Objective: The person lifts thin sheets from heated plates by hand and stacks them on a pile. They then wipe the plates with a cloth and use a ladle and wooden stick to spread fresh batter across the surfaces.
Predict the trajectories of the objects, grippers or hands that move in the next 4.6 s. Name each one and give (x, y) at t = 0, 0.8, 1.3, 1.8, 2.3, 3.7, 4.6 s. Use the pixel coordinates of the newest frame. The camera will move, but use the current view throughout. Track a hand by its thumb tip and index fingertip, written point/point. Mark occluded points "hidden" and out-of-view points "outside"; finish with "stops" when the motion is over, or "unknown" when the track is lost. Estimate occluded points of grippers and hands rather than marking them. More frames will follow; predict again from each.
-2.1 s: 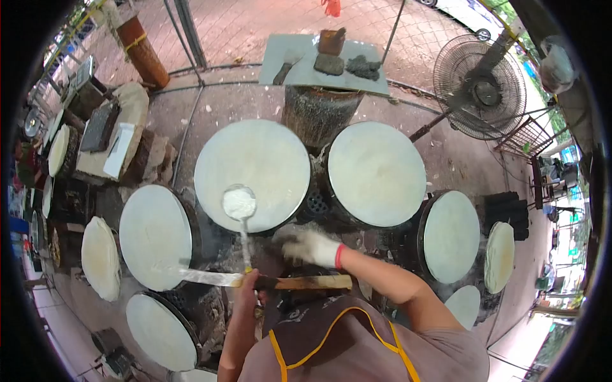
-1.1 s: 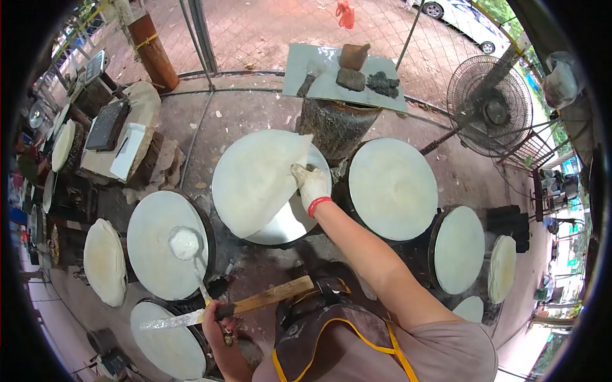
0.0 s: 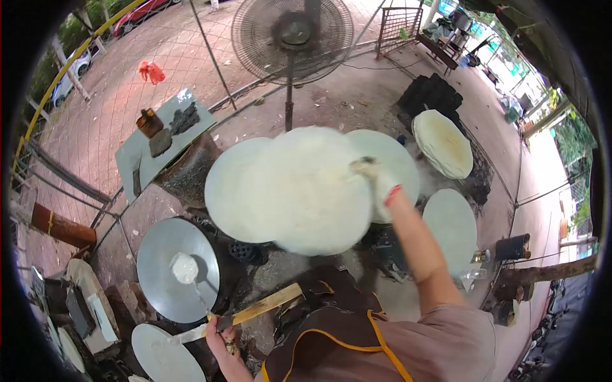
metal ladle: (189, 277) (327, 178) (291, 202) (207, 254) (181, 254) (185, 256) (208, 236)
flat wooden spreading stick: (237, 317) (352, 238) (333, 255) (255, 300) (220, 297) (228, 302) (249, 281)
thin round pancake sheet: (308, 191) (455, 136) (444, 136) stops
thin round pancake sheet: (232, 189) (232, 189) (232, 189) (232, 189) (232, 189) (259, 189) (382, 157)
left hand: (211, 317)/(216, 319) (333, 225)/(335, 240) (309, 252)/(316, 251) (229, 298)/(235, 297) (200, 294)/(205, 294) (205, 298)/(211, 298) (234, 278)/(236, 279)
right hand: (356, 166)/(355, 163) (449, 146)/(447, 146) (397, 161)/(392, 154) (299, 179)/(312, 172) (307, 189)/(321, 177) (298, 161)/(296, 163) (423, 126)/(422, 123)

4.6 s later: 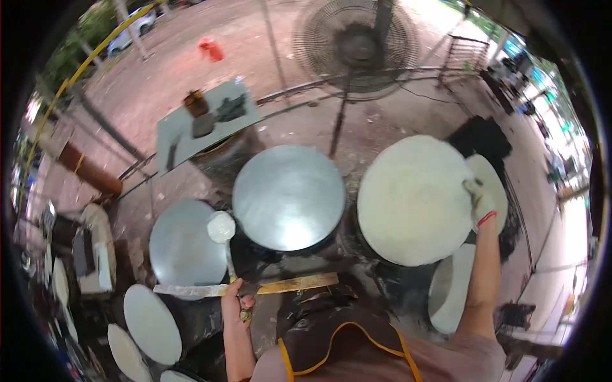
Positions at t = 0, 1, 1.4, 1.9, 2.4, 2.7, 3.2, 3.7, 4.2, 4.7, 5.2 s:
metal ladle: (224, 236) (315, 230) (209, 274) (162, 297) (151, 291) (148, 285) (149, 278) (152, 274) (157, 291) (166, 331) (157, 366)
flat wooden spreading stick: (251, 287) (331, 291) (245, 323) (202, 333) (186, 321) (182, 317) (181, 312) (184, 311) (191, 334) (201, 371) outside
thin round pancake sheet: (417, 200) (486, 195) (478, 193) stops
dark square wiping cloth: (203, 125) (203, 125) (203, 125) (203, 125) (197, 128) (187, 132) (236, 234) (256, 148) (334, 175) (272, 255) (207, 222)
left hand: (237, 281)/(239, 282) (316, 283)/(320, 285) (227, 317)/(232, 318) (183, 328)/(187, 329) (169, 319)/(172, 320) (165, 316)/(169, 318) (163, 313)/(167, 311) (164, 311)/(168, 309) (168, 333)/(173, 326) (179, 370)/(184, 367) outside
right hand: (466, 182)/(466, 176) (476, 217)/(477, 215) (357, 207)/(358, 199) (201, 134)/(212, 130) (197, 132)/(208, 129) (189, 129)/(193, 125) (243, 238)/(234, 239) (255, 158)/(253, 149) (329, 186)/(334, 174) (265, 271)/(267, 257) (206, 234)/(204, 223)

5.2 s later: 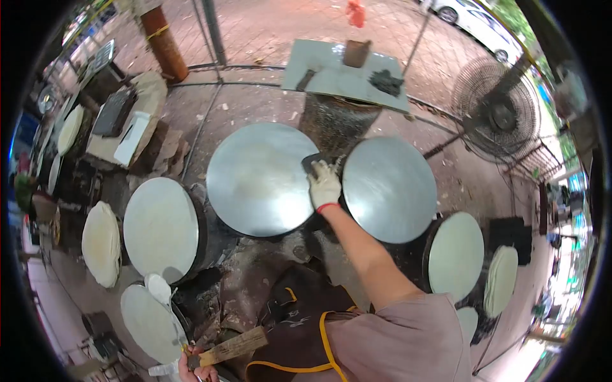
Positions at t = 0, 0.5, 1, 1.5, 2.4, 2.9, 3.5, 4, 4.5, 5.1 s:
metal ladle: (164, 298) (161, 347) (161, 345) (166, 339) (198, 331) (197, 373) outside outside hidden outside
flat wooden spreading stick: (208, 357) (209, 377) (204, 376) (205, 377) (245, 362) outside outside outside outside outside
dark square wiping cloth: (316, 165) (221, 140) (250, 240) (320, 190) (349, 78) stops
left hand: (183, 358)/(186, 346) outside outside (184, 381)/(189, 375) (221, 366)/(224, 362) outside outside outside outside outside
right hand: (310, 176)/(315, 164) (219, 151)/(214, 145) (265, 250)/(253, 252) (317, 215)/(318, 200) (312, 147)/(302, 152) outside outside/(200, 378) outside outside outside

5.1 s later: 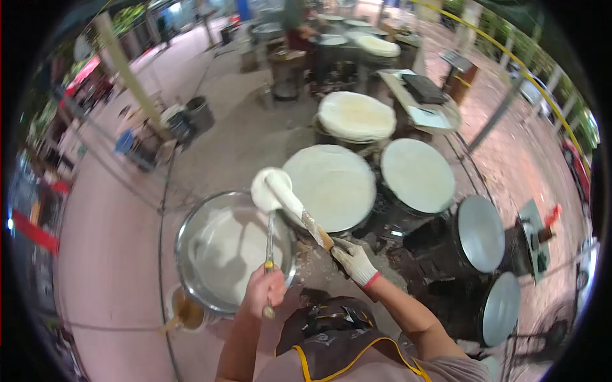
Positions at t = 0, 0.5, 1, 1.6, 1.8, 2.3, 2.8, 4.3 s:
metal ladle: (271, 203) (477, 277) (540, 315) (517, 323) (522, 318) (527, 304) (526, 295) (529, 257)
flat wooden spreading stick: (320, 235) (475, 302) (499, 345) (491, 346) (501, 335) (496, 337) (510, 318) (511, 327)
left hand: (278, 272)/(274, 275) (455, 311)/(452, 312) (525, 325)/(525, 324) (502, 319)/(504, 316) (508, 307)/(511, 304) (515, 290)/(517, 287) (513, 270)/(520, 272) (511, 274)/(510, 273)
right hand: (336, 251)/(332, 242) (474, 318)/(472, 310) (488, 361)/(492, 355) (485, 347)/(486, 350) (496, 337)/(495, 340) (497, 330)/(495, 334) (508, 320)/(505, 320) (511, 327)/(508, 327)

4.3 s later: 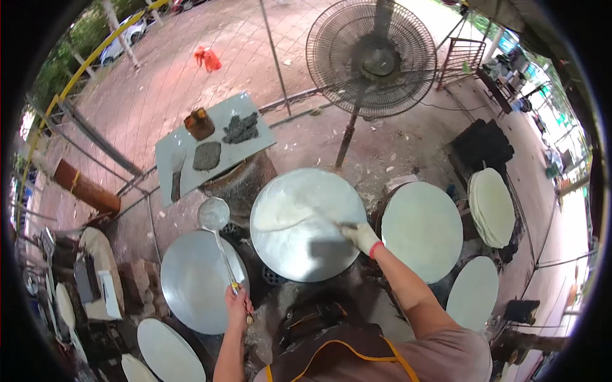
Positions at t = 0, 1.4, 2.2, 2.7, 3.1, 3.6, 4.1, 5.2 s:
metal ladle: (215, 225) (293, 268) (170, 302) (191, 339) (203, 349) (272, 343) (310, 328) (306, 313)
flat wooden spreading stick: (337, 224) (333, 244) (278, 298) (302, 294) (315, 299) (338, 300) (366, 261) (364, 258)
left hand: (245, 289)/(242, 286) (310, 336)/(302, 332) (231, 376)/(226, 368) outside outside outside/(305, 381) (337, 379)/(334, 371) (312, 360)/(314, 355)
right hand: (338, 231)/(335, 228) (347, 239)/(344, 241) (284, 305)/(282, 299) (295, 300)/(297, 297) (307, 306)/(309, 303) (344, 304)/(344, 303) (369, 273)/(369, 270) (365, 265)/(362, 257)

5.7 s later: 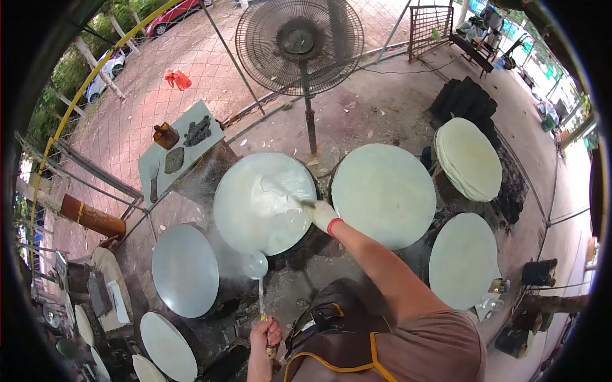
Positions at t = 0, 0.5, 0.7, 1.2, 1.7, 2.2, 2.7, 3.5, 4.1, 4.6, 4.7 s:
metal ladle: (257, 272) (252, 227) (237, 224) (189, 280) (161, 249) (157, 245) (150, 259) (150, 285) (140, 297) (140, 333) (145, 344)
flat wooden spreading stick: (305, 202) (294, 251) (312, 231) (282, 259) (211, 261) (199, 269) (178, 274) (182, 270) (176, 281) (174, 263) (179, 278)
left hand: (268, 318)/(270, 319) (282, 267)/(280, 268) (251, 286)/(254, 285) (221, 324)/(221, 325) (183, 291)/(181, 287) (170, 289)/(167, 284) (161, 302)/(155, 292) (159, 329)/(154, 318) (171, 341)/(164, 335) (174, 351)/(173, 349) (180, 356)/(179, 356)
right hand: (307, 209)/(306, 206) (305, 258)/(302, 253) (316, 243)/(313, 237) (289, 270)/(285, 261) (215, 273)/(218, 263) (201, 278)/(205, 270) (181, 279)/(185, 272) (181, 278)/(186, 272) (180, 278)/(183, 275) (178, 267)/(182, 268) (182, 271)/(188, 273)

